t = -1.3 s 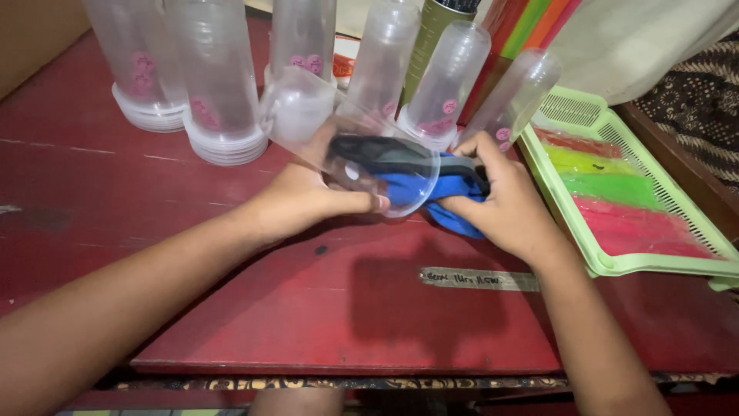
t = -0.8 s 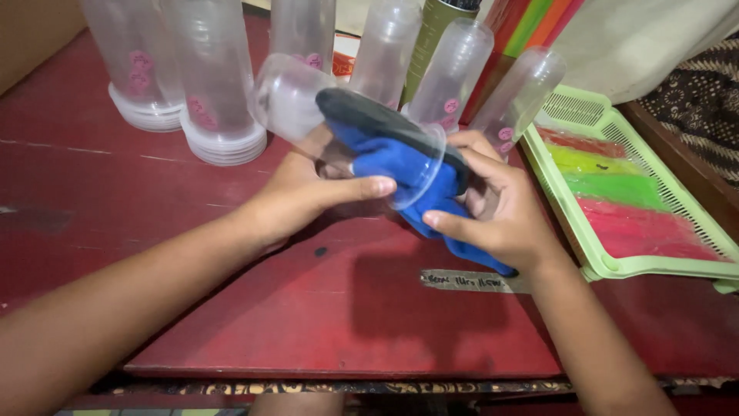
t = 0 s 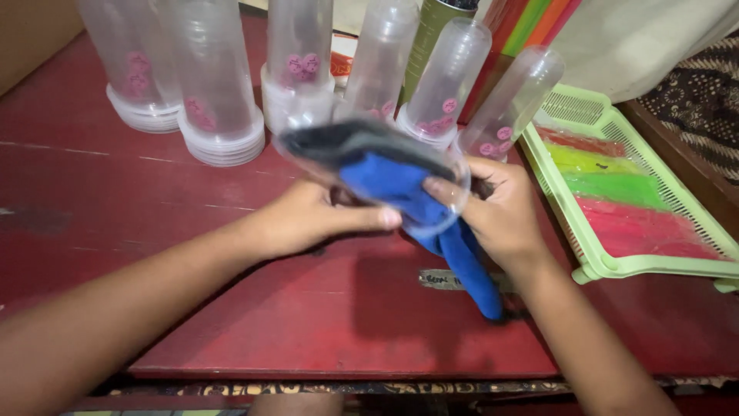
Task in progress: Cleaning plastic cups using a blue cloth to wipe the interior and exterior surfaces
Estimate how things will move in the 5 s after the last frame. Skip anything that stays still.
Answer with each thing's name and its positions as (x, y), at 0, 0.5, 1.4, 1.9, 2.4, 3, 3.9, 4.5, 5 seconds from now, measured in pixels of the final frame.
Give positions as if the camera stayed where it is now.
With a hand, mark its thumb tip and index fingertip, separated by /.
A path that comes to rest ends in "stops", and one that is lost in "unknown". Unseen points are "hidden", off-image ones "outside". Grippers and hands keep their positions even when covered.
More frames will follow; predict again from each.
clear plastic cup: (372, 170) (347, 118) (349, 134) (362, 165) (348, 122) (382, 144) (369, 209) (400, 227) (420, 225)
blue cloth with black trim: (404, 196) (389, 153) (345, 141) (360, 168) (362, 137) (385, 151) (354, 217) (369, 231) (398, 227)
left hand: (413, 223)/(414, 185) (380, 172)/(382, 164) (371, 182)/(381, 191) (394, 224)/(397, 177) (297, 92)/(375, 144) (348, 158)/(352, 122) (351, 151)/(363, 171) (377, 279)/(398, 191) (404, 244)/(424, 236)
right hand: (418, 179)/(433, 189) (442, 170)/(484, 149) (427, 199)/(399, 179) (409, 209)/(406, 180) (401, 198)/(410, 170) (431, 185)/(450, 136) (398, 233)/(383, 211) (391, 234)/(387, 208) (388, 222)/(388, 218)

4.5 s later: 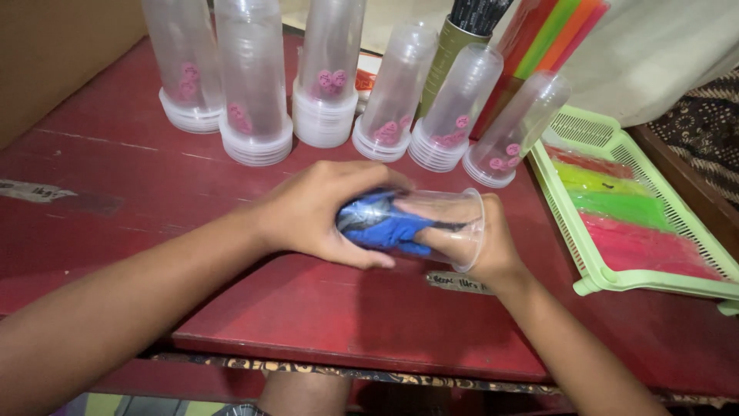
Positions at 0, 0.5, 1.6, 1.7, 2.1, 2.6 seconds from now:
clear plastic cup: (413, 225) (432, 223) (392, 111) (401, 124) (418, 176) (622, 99)
blue cloth with black trim: (387, 225) (412, 224) (471, 257) stops
left hand: (390, 270)/(413, 193) (417, 239)/(435, 233) (369, 158)/(365, 87) (380, 172)/(381, 95) (420, 219)/(416, 108) (421, 306)/(472, 241)
right hand: (405, 234)/(402, 211) (402, 223)/(402, 220) (508, 190)/(477, 176) (522, 162)/(507, 129) (432, 211)/(442, 144) (623, 144)/(599, 106)

